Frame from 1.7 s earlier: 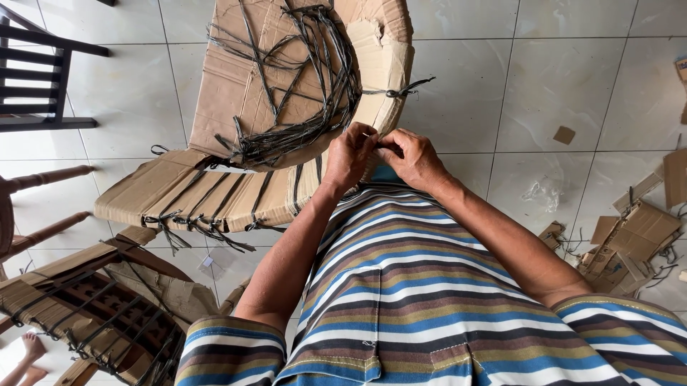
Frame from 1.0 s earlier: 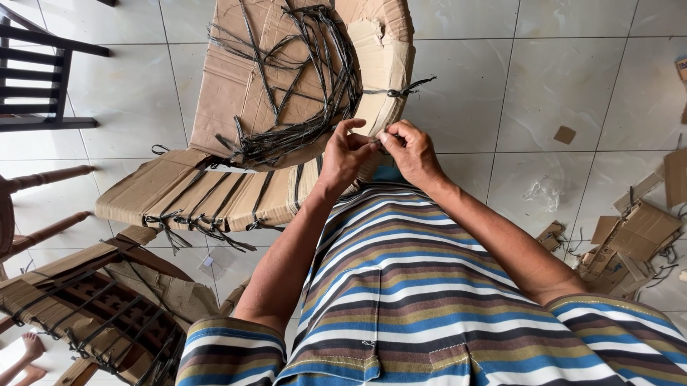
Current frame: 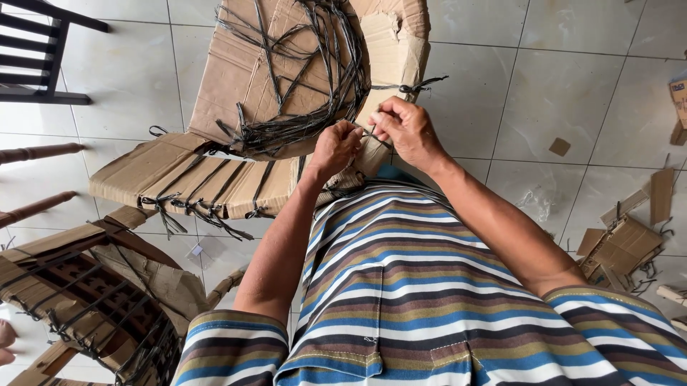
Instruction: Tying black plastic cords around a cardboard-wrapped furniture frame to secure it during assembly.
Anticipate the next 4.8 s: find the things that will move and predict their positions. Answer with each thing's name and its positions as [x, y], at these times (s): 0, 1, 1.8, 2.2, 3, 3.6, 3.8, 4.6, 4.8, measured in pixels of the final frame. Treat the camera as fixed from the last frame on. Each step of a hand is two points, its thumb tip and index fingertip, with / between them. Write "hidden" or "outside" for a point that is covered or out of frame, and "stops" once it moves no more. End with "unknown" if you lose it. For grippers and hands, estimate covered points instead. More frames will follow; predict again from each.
black plastic cord: [370, 134] [386, 133] [379, 132] [379, 135] [381, 127] [378, 127] [375, 125] [371, 122] [370, 121]
left hand: [363, 129]/[361, 138] [382, 126]/[378, 128] [366, 134]/[367, 134] [361, 137]/[358, 142] [385, 137]/[381, 133] [380, 136]/[377, 133] [381, 132]/[376, 133] [372, 132]/[361, 113] [376, 136]/[361, 111]
right hand: [371, 115]/[372, 120] [410, 125]/[411, 128] [405, 116]/[406, 119] [419, 127]/[417, 129] [385, 121]/[385, 122] [381, 123]/[377, 123] [382, 125]/[381, 127] [376, 130]/[381, 130] [376, 127]/[382, 128]

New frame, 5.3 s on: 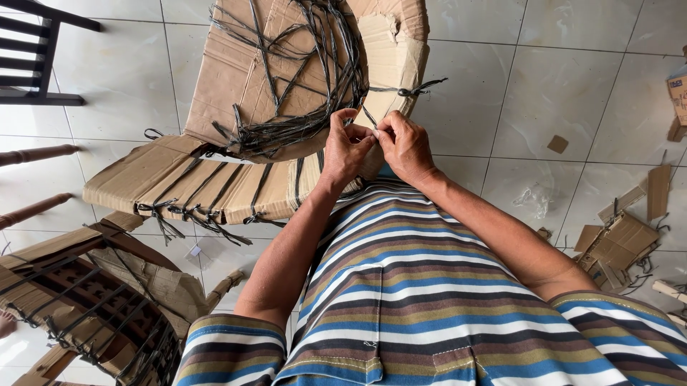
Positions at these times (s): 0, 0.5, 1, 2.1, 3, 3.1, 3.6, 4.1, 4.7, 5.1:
black plastic cord: [371, 124] [368, 130] [375, 139] [371, 133] [380, 141] stops
left hand: [374, 140]/[357, 114] [371, 141]/[350, 107] [370, 139]/[356, 100] [372, 144]/[369, 140] [366, 146]/[364, 147] [367, 148]/[364, 146] [318, 170]/[308, 170] [310, 172]/[309, 176] [308, 169]/[303, 165] [307, 171]/[300, 167]
right hand: [375, 130]/[380, 129] [376, 135]/[374, 133] [378, 137]/[374, 134] [374, 134]/[376, 138] [392, 140]/[396, 144] [392, 139]/[396, 144] [441, 169]/[443, 173] [423, 162]/[421, 165] [332, 53]/[333, 47] [339, 58]/[345, 50]

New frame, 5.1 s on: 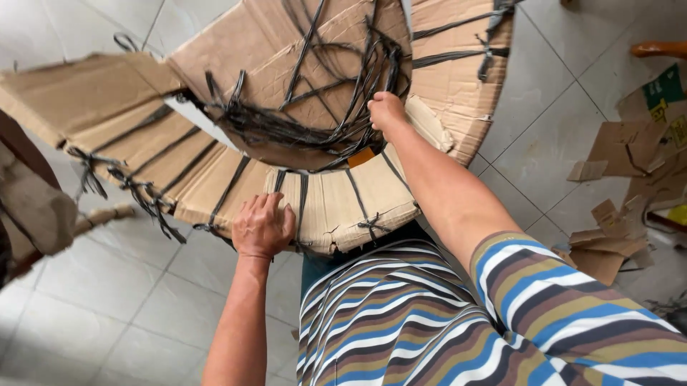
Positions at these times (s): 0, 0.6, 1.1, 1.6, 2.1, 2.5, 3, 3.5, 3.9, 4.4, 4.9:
black plastic cord: hidden [386, 89] [381, 104] [468, 205] [402, 225] [428, 233] [461, 259] [398, 257] [412, 263] [439, 275] [501, 263]
left hand: [287, 207]/[281, 198] [285, 205]/[279, 197] [284, 207]/[278, 198] [290, 206]/[287, 198] [427, 227]/[421, 230] [353, 176]/[362, 192] [347, 187]/[324, 205] [393, 261]/[393, 253] [351, 215]/[333, 232] [365, 239]/[359, 236] [332, 194]/[324, 204]
right hand: [370, 103]/[378, 97] [369, 100]/[369, 103] [416, 68]/[404, 66] [482, 195]/[470, 182] [390, 231]/[382, 245] [462, 251]/[453, 258] [514, 276]/[506, 286] [391, 265]/[397, 242] [433, 270]/[424, 274] [454, 279]/[445, 280] [506, 264]/[497, 261]

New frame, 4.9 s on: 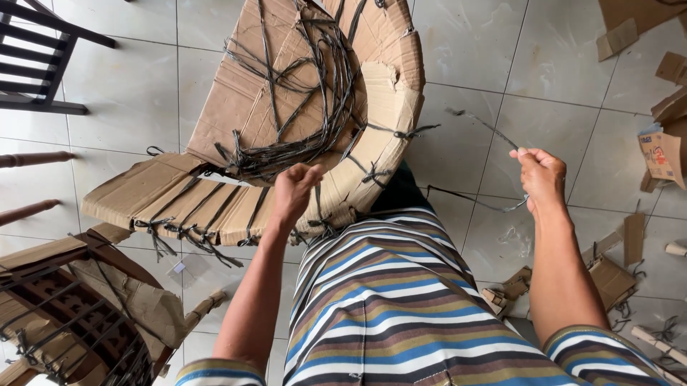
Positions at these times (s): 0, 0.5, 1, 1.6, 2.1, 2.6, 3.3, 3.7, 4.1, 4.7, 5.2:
black plastic cord: [517, 152] [426, 105] [361, 105] [352, 91] [430, 56] [423, 53] [423, 58] [414, 63] [400, 65] [407, 69] [399, 70]
left hand: [320, 167]/[321, 179] [339, 132]/[344, 138] [360, 88]/[360, 107] [328, 77]/[341, 80] [407, 51]/[408, 59] [420, 74]/[424, 68] [415, 56]/[410, 68] [404, 50]/[403, 73] [395, 54]/[399, 72] [412, 78]/[404, 84] [381, 69]/[377, 83]
right hand: [522, 150]/[513, 154] [427, 104]/[427, 106] [407, 116]/[406, 122] [425, 80]/[424, 91] [452, 53]/[453, 64] [429, 50]/[439, 60] [431, 56]/[428, 44] [417, 65]/[413, 47] [413, 59]/[411, 62] [412, 66]/[410, 71] [421, 66]/[421, 67]

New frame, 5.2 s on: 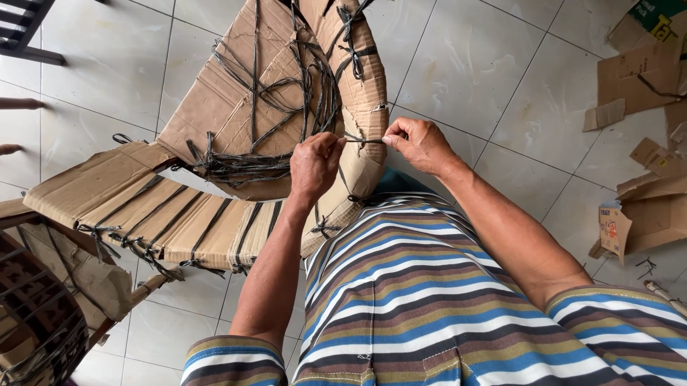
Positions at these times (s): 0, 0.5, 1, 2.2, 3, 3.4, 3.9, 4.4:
black plastic cord: [363, 140] [363, 142] [366, 139] [370, 130] [372, 140] [372, 138] [370, 128] [369, 132]
left hand: [344, 139]/[338, 150] [331, 144]/[333, 153] [339, 125]/[343, 135] [374, 134]/[374, 131] [372, 137]/[361, 134] [363, 135]/[363, 126] [367, 137]/[371, 131] [365, 137]/[370, 129]
right hand: [387, 139]/[386, 139] [394, 139]/[396, 145] [399, 139]/[400, 147] [372, 125]/[370, 121] [381, 142]/[384, 147] [378, 138]/[383, 146] [369, 125]/[363, 123] [373, 131]/[371, 131]

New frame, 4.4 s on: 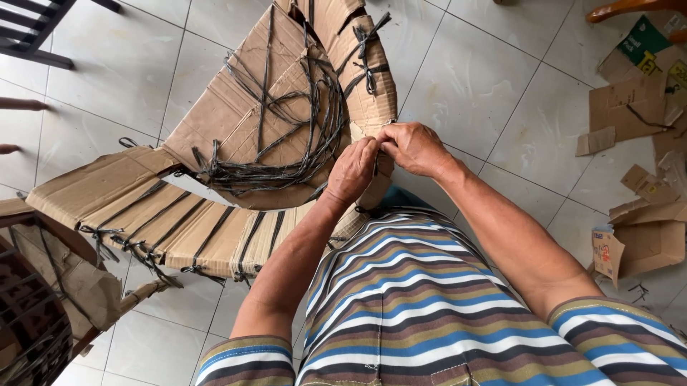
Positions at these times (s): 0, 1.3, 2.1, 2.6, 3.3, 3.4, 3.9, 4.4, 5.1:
black plastic cord: [378, 146] [368, 156] stops
black plastic cord: hidden hidden hidden [331, 131] [322, 143] [305, 144] [257, 166] [340, 203] [387, 160]
left hand: [374, 151]/[379, 144] [353, 207]/[342, 197] [310, 220]/[303, 219] [305, 225]/[295, 221] [301, 225]/[293, 220] [300, 226]/[293, 221] [303, 226]/[296, 224] [349, 202]/[362, 209] [266, 142]/[286, 139]
right hand: [382, 145]/[380, 145] [421, 167]/[414, 161] [346, 143]/[337, 139] [338, 136]/[336, 137] [331, 144]/[336, 147] [315, 148]/[317, 149] [291, 160]/[275, 152] [358, 206]/[349, 195] [447, 166]/[443, 179]

